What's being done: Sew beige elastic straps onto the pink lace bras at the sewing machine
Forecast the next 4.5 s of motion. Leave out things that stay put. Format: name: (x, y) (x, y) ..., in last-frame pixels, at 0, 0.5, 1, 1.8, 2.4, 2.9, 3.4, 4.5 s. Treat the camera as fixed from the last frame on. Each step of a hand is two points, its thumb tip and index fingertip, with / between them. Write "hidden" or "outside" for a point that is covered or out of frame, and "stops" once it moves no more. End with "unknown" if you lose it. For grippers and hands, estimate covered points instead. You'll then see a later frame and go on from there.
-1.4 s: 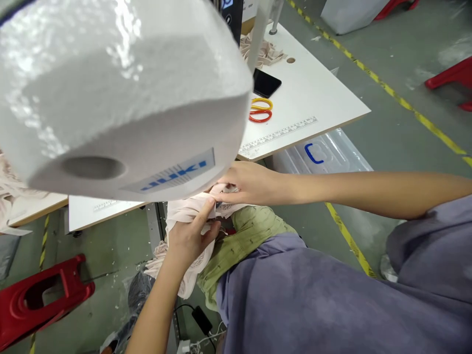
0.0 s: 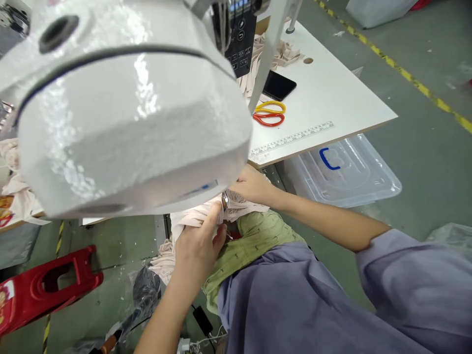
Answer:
pale pink lace bra with strap: (199, 218) (192, 222) (197, 219) (204, 216) (226, 233) (215, 240) (211, 236) (204, 240)
scissors with red and yellow handles: (264, 114) (264, 114) (264, 114) (264, 114) (264, 114) (264, 114) (264, 114) (264, 235)
left hand: (219, 224)/(218, 203) (223, 216)/(210, 196) (223, 216)/(213, 194) (223, 220)/(209, 196) (272, 270)/(273, 244) (230, 229)/(233, 240) (225, 227)/(231, 237) (220, 226)/(225, 234)

